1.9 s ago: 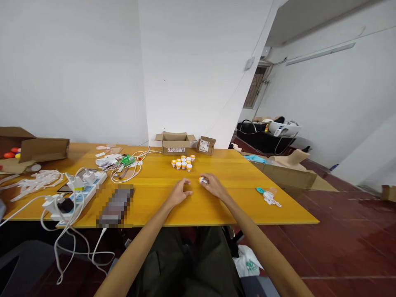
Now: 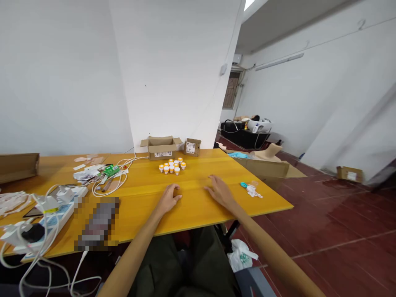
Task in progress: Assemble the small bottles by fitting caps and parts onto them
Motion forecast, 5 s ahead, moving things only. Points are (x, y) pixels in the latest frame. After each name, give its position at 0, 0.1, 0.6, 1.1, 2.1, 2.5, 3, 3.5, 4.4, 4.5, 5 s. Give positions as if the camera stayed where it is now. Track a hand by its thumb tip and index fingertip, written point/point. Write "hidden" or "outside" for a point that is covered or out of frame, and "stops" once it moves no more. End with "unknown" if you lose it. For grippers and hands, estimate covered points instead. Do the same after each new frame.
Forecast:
teal cap: (244, 185) (243, 185) (237, 183) (232, 182) (172, 190) (171, 191) (171, 191) (171, 191) (170, 190) stops
round white insert: (251, 188) (251, 188) (251, 188) (251, 188) (251, 188) (251, 188) (251, 188) (175, 190) (173, 189) (172, 188) (171, 185)
bunch of tiny white parts: (255, 194) (255, 194) hidden hidden hidden (185, 197) (186, 196) (186, 196) (185, 192) (185, 192) (181, 189)
left hand: (179, 196)/(180, 190) (180, 196)/(180, 190) (179, 196)/(180, 190) (180, 195)/(180, 191) (166, 186)/(166, 182) (176, 191)/(176, 188) (174, 192)/(177, 190) (171, 190)/(177, 188) (173, 191)/(173, 188) (173, 191)/(173, 188) (168, 189)/(169, 186)
right hand: (206, 185)/(206, 178) (220, 181)/(222, 174) (236, 179)/(240, 177) (225, 181)/(227, 182) (169, 192)/(168, 186) (178, 182)/(175, 179) (176, 184)/(175, 183) (184, 184)/(183, 183) (186, 191)/(184, 191) (184, 194)/(182, 193) (182, 193)/(179, 193)

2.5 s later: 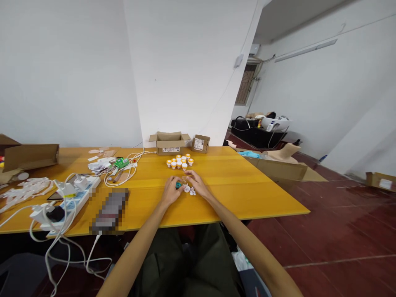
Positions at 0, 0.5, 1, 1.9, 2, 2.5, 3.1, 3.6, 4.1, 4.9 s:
teal cap: (178, 186) (178, 186) (178, 186) (176, 184) (176, 183) (174, 183) (179, 183) (188, 188) stops
round white insert: (187, 189) (187, 189) (181, 185) (179, 184) (179, 183) (178, 180) hidden hidden (177, 180) (177, 180)
bunch of tiny white parts: (192, 192) (192, 191) (192, 191) (192, 188) (191, 188) (187, 184) (190, 185) stops
left hand: (183, 186)/(183, 183) (181, 187)/(183, 185) (178, 185)/(184, 183) (180, 186)/(180, 183) (180, 186)/(180, 183) (175, 184)/(176, 181) (179, 185)/(181, 180) (189, 192)/(191, 185) (188, 192)/(190, 185) (187, 192)/(188, 184)
right hand: (185, 177)/(182, 175) (183, 180)/(182, 178) (191, 180)/(190, 178) (193, 187)/(191, 187) (191, 189)/(189, 189) (188, 188)/(186, 189) (194, 185)/(188, 183) (196, 179)/(193, 173) (195, 179)/(191, 176) (194, 183)/(191, 182)

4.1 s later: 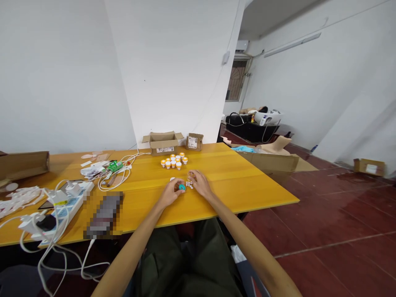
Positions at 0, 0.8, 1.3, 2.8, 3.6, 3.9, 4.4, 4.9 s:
bunch of tiny white parts: (189, 184) (187, 184) (187, 185) (183, 183) (187, 183) (184, 183) (179, 182) (179, 182)
left hand: (183, 191)/(185, 184) (182, 191)/(183, 183) (182, 190)/(183, 184) (170, 187)/(179, 180) (171, 191)/(185, 183) (176, 189)/(184, 183) (179, 191)/(184, 185) (183, 193)/(185, 186)
right hand: (190, 177)/(185, 175) (188, 182)/(185, 181) (188, 182)/(184, 180) (191, 183)/(185, 181) (197, 186)/(189, 183) (191, 186)/(187, 185) (192, 186)/(189, 189) (186, 187)/(184, 191)

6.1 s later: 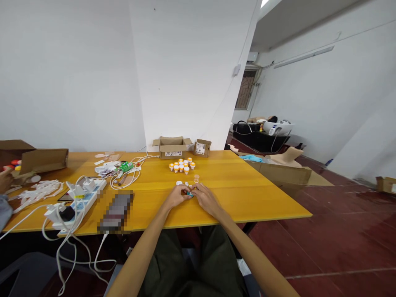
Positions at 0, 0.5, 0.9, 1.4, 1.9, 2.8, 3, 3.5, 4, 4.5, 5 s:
right hand: (193, 193)/(188, 196) (195, 196)/(187, 197) (195, 198)/(187, 197) (201, 191)/(195, 192) (198, 190)/(194, 193) (197, 190)/(193, 194) (194, 192)/(190, 195) (193, 194)/(189, 197) (192, 193)/(188, 197) (193, 194)/(187, 195) (202, 186)/(196, 182)

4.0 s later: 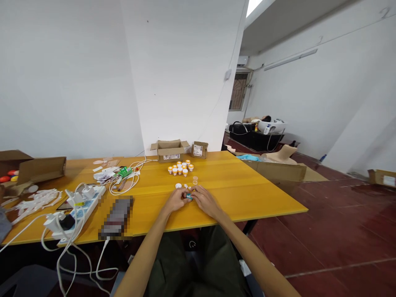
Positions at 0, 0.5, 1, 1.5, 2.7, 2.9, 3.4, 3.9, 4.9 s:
round white insert: (178, 186) (178, 186) (178, 186) hidden hidden (179, 186) (188, 187) (190, 189) (189, 193)
left hand: (190, 200)/(191, 197) (190, 200)/(191, 199) (188, 199)/(190, 197) (182, 193)/(186, 189) (184, 188)/(185, 184) (180, 189)/(183, 185) (189, 185)/(190, 188) (189, 188)/(190, 192) (191, 195)/(189, 191)
right hand: (192, 195)/(188, 199) (193, 196)/(187, 197) (201, 188)/(195, 184) (198, 188)/(195, 190) (197, 189)/(194, 191) (197, 190)/(193, 189) (194, 192)/(190, 190) (192, 189)/(188, 190) (190, 193)/(188, 194)

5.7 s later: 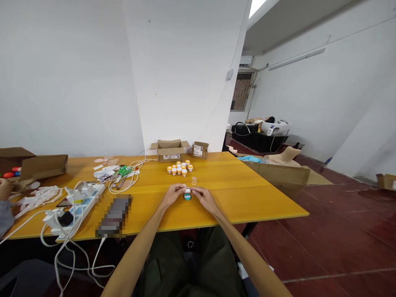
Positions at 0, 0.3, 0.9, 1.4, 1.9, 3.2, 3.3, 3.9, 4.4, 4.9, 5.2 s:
right hand: (190, 191)/(185, 190) (190, 191)/(185, 191) (191, 191)/(186, 191) (190, 192)/(186, 192) (190, 192)/(186, 193) (213, 189)/(211, 179) (211, 188)/(211, 177) (208, 190)/(207, 185) (218, 189)/(222, 190) (218, 189)/(222, 191) (212, 191)/(213, 186)

